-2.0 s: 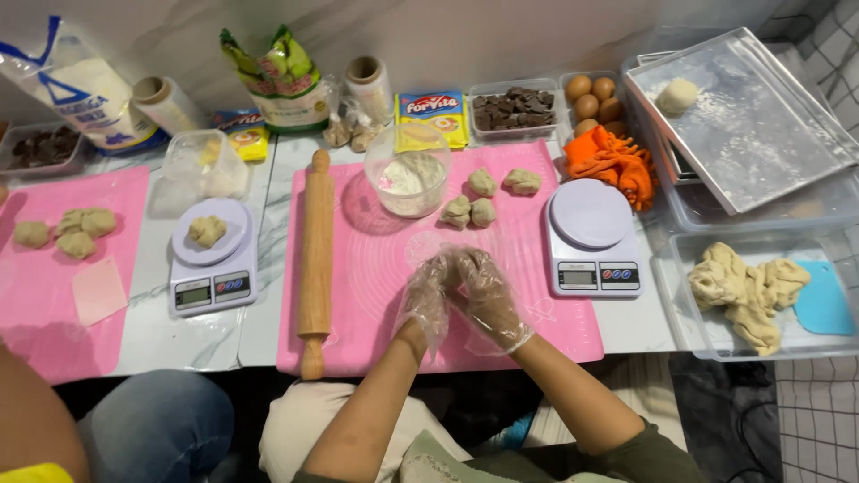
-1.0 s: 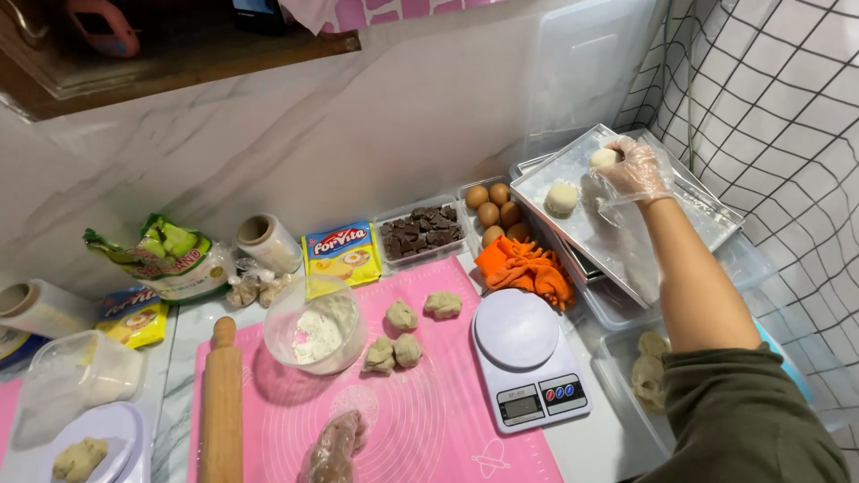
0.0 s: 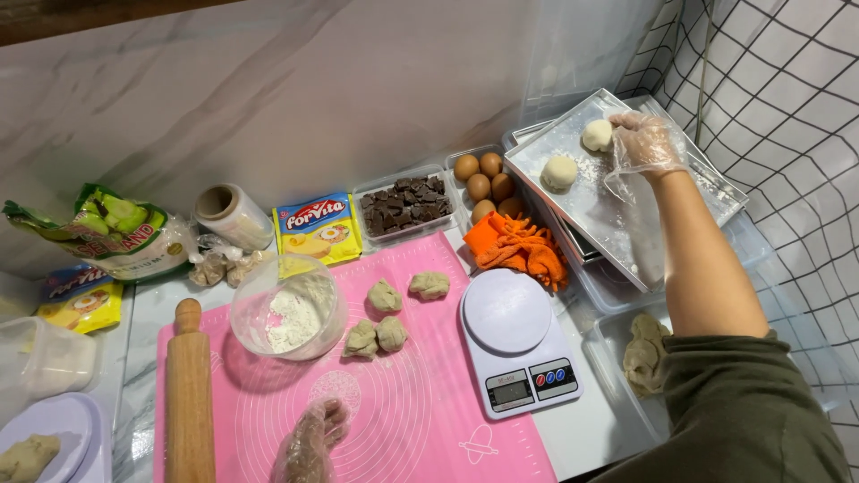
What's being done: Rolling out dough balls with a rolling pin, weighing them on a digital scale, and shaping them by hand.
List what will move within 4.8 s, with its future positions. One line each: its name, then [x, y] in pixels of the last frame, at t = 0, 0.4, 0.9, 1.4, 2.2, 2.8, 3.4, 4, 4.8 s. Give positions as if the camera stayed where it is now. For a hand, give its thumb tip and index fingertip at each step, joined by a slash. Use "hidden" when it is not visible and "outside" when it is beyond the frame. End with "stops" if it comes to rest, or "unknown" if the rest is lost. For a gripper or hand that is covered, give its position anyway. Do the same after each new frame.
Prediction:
rough lump of dough: [429, 284] [429, 284] [429, 284] [429, 284] [428, 277] [427, 272] [413, 358] [384, 396] [328, 468]
left hand: [319, 407]/[336, 402] [326, 406]/[338, 406] [329, 408]/[336, 411] [316, 413]/[335, 404] [305, 428]/[325, 430] [306, 423]/[330, 415] [313, 405]/[332, 399] [311, 414]/[357, 402] [290, 425]/[336, 446]
right hand: [619, 134]/[608, 124] [557, 185]/[561, 146] [609, 129]/[613, 121] [598, 118]/[593, 114] [406, 284]/[418, 273] [418, 274]/[429, 274] [432, 366]/[422, 341] [375, 404]/[371, 387] [343, 475]/[330, 442]

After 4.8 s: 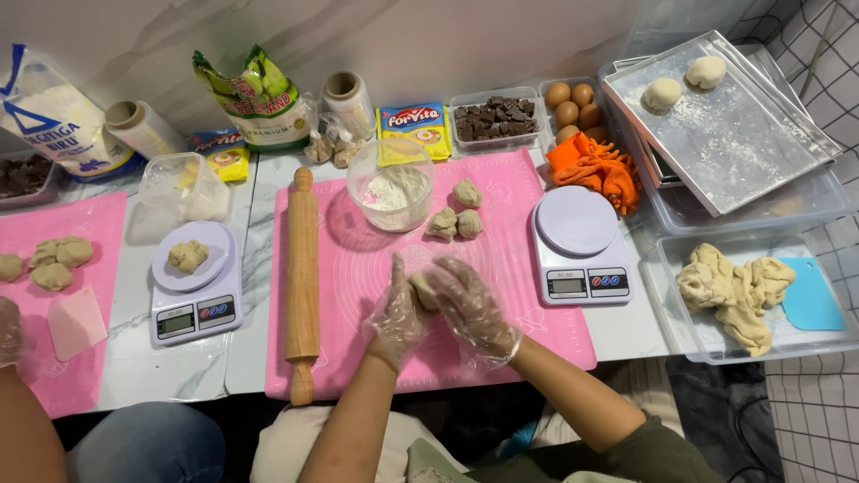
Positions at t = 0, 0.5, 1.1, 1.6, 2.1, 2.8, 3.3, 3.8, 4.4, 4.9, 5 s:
rough lump of dough: [425, 287] [442, 265] [460, 241] [487, 254] [487, 270] [413, 292] hidden hidden hidden hidden hidden
left hand: [397, 255]/[428, 280] [374, 252]/[427, 288] [370, 266]/[426, 279] [374, 266]/[427, 275] [405, 268]/[436, 274] [410, 267]/[416, 276] [371, 266]/[430, 272] [393, 263]/[429, 267] [390, 265]/[439, 279] [389, 263]/[445, 271] [389, 261]/[449, 273]
right hand: [435, 296]/[428, 271] [421, 275]/[433, 278] [477, 232]/[461, 226] [484, 237]/[481, 226] [485, 228]/[478, 247] [449, 273]/[434, 265] [426, 293]/[425, 291] [409, 287]/[414, 278] [441, 248]/[451, 273] [422, 269]/[426, 260] [420, 269]/[418, 251]

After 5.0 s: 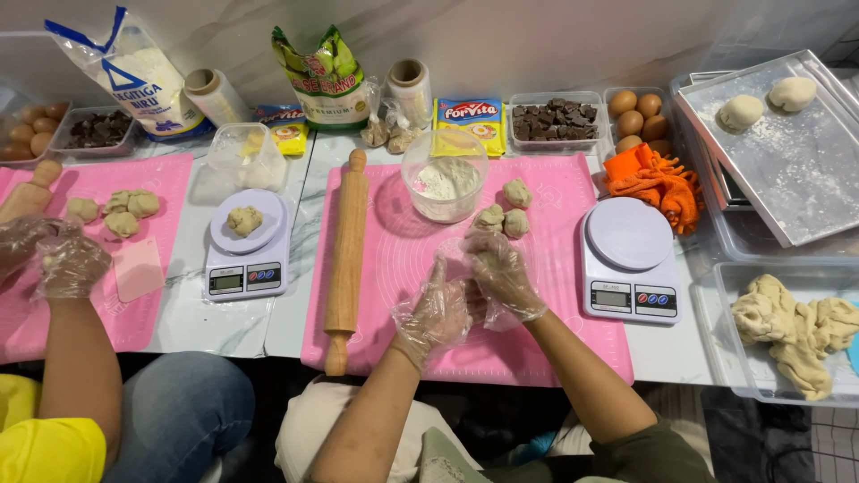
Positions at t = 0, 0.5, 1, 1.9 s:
rough lump of dough: hidden [506, 261] [507, 253] [522, 243]
left hand: [437, 250]/[494, 269] [456, 261]/[485, 272] [451, 246]/[477, 266] [414, 262]/[430, 249]
right hand: [466, 261]/[466, 244] [504, 231]/[502, 236] [486, 253]/[489, 238] [528, 220]/[514, 224]

